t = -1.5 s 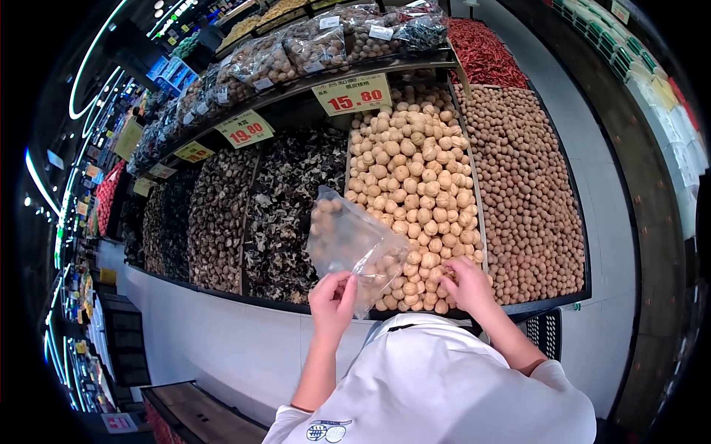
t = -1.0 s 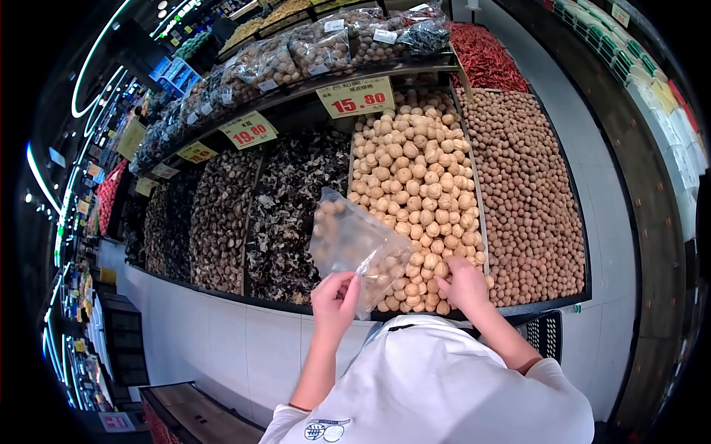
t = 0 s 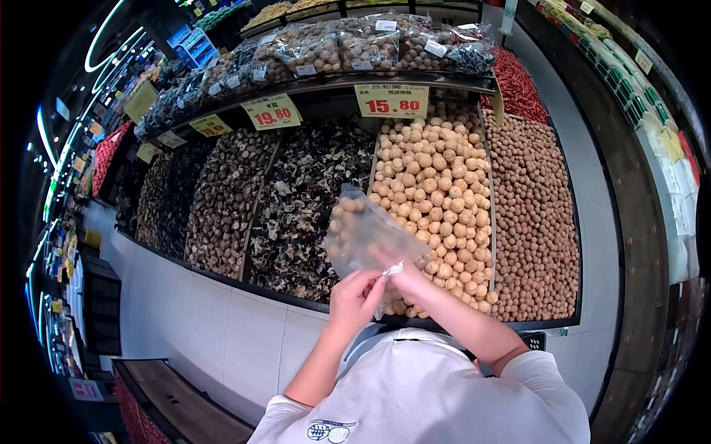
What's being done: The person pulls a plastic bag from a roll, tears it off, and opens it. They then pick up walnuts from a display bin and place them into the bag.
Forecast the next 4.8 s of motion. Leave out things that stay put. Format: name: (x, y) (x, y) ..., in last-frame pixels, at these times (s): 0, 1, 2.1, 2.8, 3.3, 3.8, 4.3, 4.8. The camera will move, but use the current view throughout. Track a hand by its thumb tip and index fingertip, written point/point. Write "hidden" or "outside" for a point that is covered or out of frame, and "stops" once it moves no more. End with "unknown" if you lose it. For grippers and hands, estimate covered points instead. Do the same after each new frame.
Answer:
clear plastic bag: (369, 242) (357, 236) (346, 230) (353, 232) (353, 231) (350, 230) (348, 232) (361, 237)
right hand: (379, 257)/(372, 254) (438, 281)/(446, 261) (352, 251)/(349, 251) (456, 300)/(459, 288) (453, 292)/(455, 278) (401, 262)/(395, 263) (394, 281)/(390, 278) (488, 300)/(497, 291)

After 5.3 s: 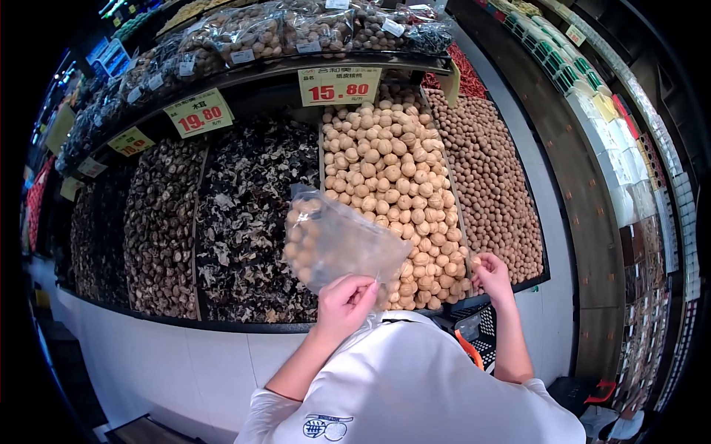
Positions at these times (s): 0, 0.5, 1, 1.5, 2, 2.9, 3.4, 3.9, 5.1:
light brown walnut: hidden hidden hidden hidden hidden hidden hidden (437, 202) (439, 187)
right hand: (474, 265)/(473, 261) (393, 279)/(390, 279) (377, 264)/(368, 268) (433, 257)/(437, 248) (417, 226)/(420, 209) (373, 276)/(362, 267) (398, 279)/(393, 280) (433, 212)/(442, 195) (438, 191)/(445, 184)

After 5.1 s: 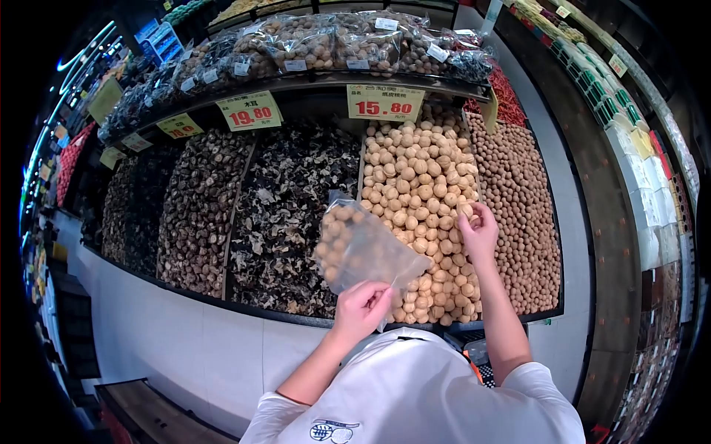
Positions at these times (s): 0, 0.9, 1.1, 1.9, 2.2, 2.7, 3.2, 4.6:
clear plastic bag: (366, 251) (370, 252) (372, 255) (377, 257) (380, 258) (380, 254) (379, 257) (386, 257)
light brown walnut: hidden hidden hidden hidden (462, 216) (452, 304) hidden hidden
right hand: (464, 214)/(471, 208) (383, 266)/(372, 269) (411, 292)/(404, 298) (461, 241)/(470, 219) (459, 232)/(464, 223) (456, 296)/(449, 299) (374, 284)/(367, 278) (469, 217)/(474, 205)

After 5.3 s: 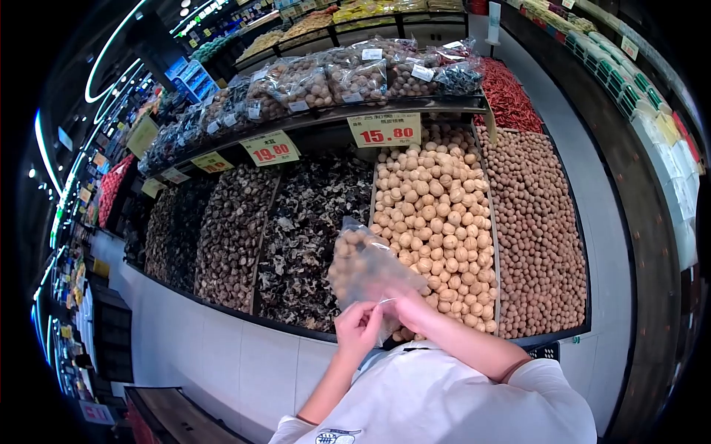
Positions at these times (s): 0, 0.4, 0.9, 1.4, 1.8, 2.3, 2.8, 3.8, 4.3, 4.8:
light brown walnut: hidden hidden hidden (462, 253) (476, 285) hidden hidden hidden hidden hidden
light brown walnut: hidden hidden hidden hidden hidden hidden hidden (486, 238) (437, 316) hidden
right hand: (383, 291)/(375, 288) (432, 313)/(427, 314) (469, 269)/(471, 253) (466, 264)/(464, 250) (482, 272)/(472, 271) (394, 276)/(383, 280) (450, 306)/(443, 312) (486, 247)/(493, 232) (433, 305)/(430, 309) (388, 284)/(379, 289)

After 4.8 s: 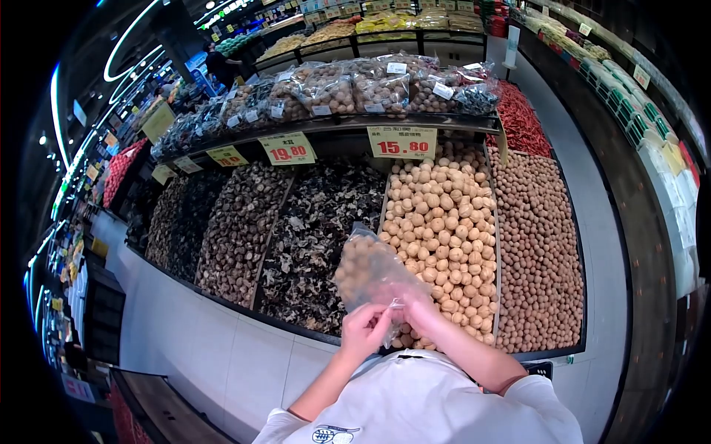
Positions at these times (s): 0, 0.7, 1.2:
right hand: (395, 288)/(385, 293) (485, 289)/(493, 277) (488, 277)/(497, 266)

